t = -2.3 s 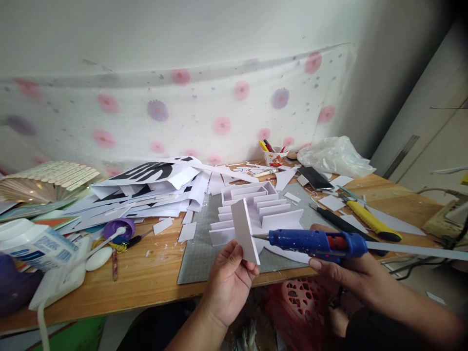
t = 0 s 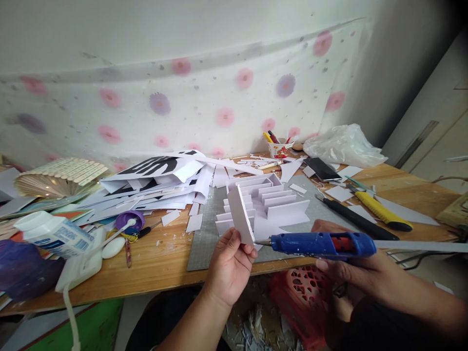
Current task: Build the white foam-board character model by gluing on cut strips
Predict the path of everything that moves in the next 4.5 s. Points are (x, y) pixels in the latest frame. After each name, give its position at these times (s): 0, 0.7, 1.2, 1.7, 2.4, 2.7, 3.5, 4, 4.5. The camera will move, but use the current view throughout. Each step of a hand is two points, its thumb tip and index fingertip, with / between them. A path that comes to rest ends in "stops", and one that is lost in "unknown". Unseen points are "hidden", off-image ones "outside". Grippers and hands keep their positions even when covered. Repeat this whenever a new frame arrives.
blue hot glue gun: (328, 245) (342, 241) (390, 160) (387, 176) (393, 180) stops
long white foam-board strip: (241, 214) (245, 214) (265, 215) (283, 216) (294, 212) stops
right hand: (317, 260)/(320, 262) (331, 255)/(327, 249) (386, 173)/(386, 167) (381, 180)/(387, 178) (311, 208)/(311, 209) (310, 208)/(309, 209) (311, 209)/(308, 211) stops

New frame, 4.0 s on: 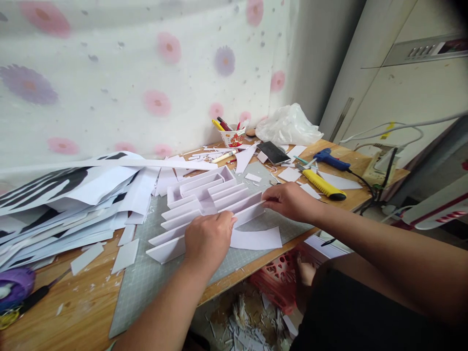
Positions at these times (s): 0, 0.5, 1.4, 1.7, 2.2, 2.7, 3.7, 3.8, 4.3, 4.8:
left hand: (231, 218)/(228, 224) (232, 218)/(230, 221) (231, 219)/(231, 219) (232, 219)/(231, 218) (231, 217)/(231, 217) (232, 218)/(232, 217) (232, 218)/(230, 221) (232, 218)/(230, 221) (230, 218)/(230, 221) (220, 217)/(225, 208)
right hand: (264, 204)/(263, 207) (265, 203)/(264, 206) (266, 204)/(265, 206) (266, 203)/(265, 205) (265, 203)/(265, 205) (266, 203)/(265, 206) (256, 210)/(264, 206) (257, 209)/(264, 206) (265, 201)/(263, 204) (272, 192)/(270, 196)

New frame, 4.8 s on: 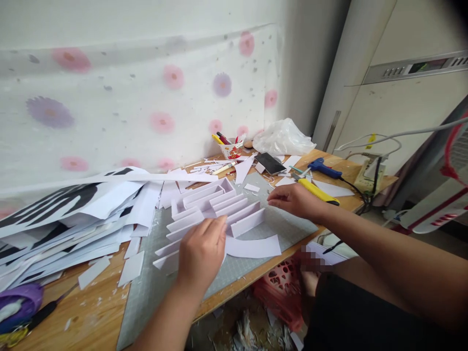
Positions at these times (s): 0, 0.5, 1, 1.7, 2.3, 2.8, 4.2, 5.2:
left hand: (223, 228)/(227, 219) (171, 273)/(171, 248) (168, 282)/(163, 253) (154, 293)/(162, 279) (182, 302)/(194, 284) (202, 274)/(212, 265) outside outside
right hand: (269, 202)/(269, 206) (251, 253)/(234, 221) (252, 248)/(234, 218) (240, 265)/(245, 259) outside/(179, 330) outside/(187, 337) outside outside/(211, 348)

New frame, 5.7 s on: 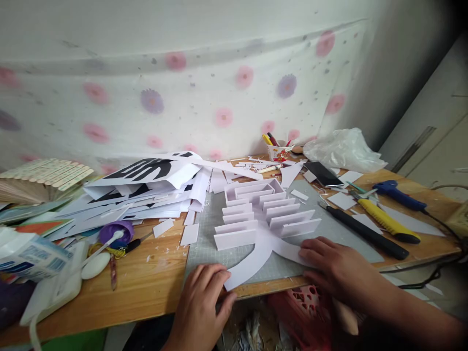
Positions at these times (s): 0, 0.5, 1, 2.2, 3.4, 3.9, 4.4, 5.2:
long white foam-board strip: (301, 228) (301, 230) (307, 230) (276, 196) (265, 191) stops
white foam-board character model: (260, 216) (260, 220) (263, 219) (246, 224) (247, 217) stops
small white foam-board rectangle: (309, 176) (309, 176) (309, 176) (309, 176) (309, 176) (306, 180) (301, 192) (290, 219)
left hand: (228, 292)/(232, 279) (226, 288)/(231, 285) (210, 225)/(211, 221) (206, 248)/(204, 248) (206, 197)/(205, 197) (205, 203)/(206, 206) stops
right hand: (309, 270)/(299, 260) (312, 268)/(299, 258) (322, 266)/(311, 261) (298, 210)/(291, 213) (319, 179)/(322, 174) (309, 179)/(300, 177) unknown

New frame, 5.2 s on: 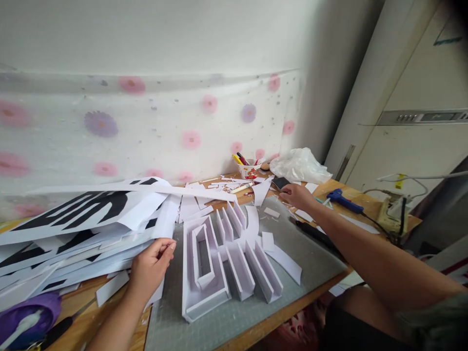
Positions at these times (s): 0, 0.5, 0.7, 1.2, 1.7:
black smartphone: (282, 184) (281, 184) (283, 186) (273, 192) (287, 180)
right hand: (279, 197)/(280, 196) (284, 189)/(288, 185) (285, 192)/(291, 184) (279, 207)/(283, 179) (285, 188)/(297, 177)

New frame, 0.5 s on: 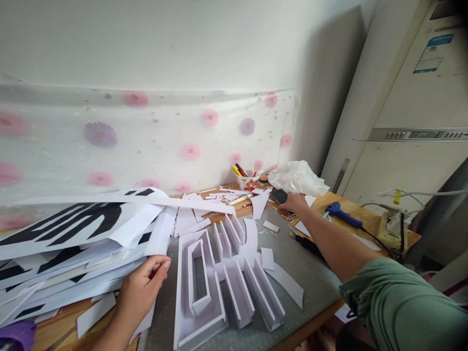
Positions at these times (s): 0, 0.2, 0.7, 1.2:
black smartphone: (279, 196) (282, 198) (272, 204) (286, 192)
right hand: (283, 202)/(287, 198) (284, 205)/(290, 197) (279, 222)/(282, 193) (284, 202)/(296, 190)

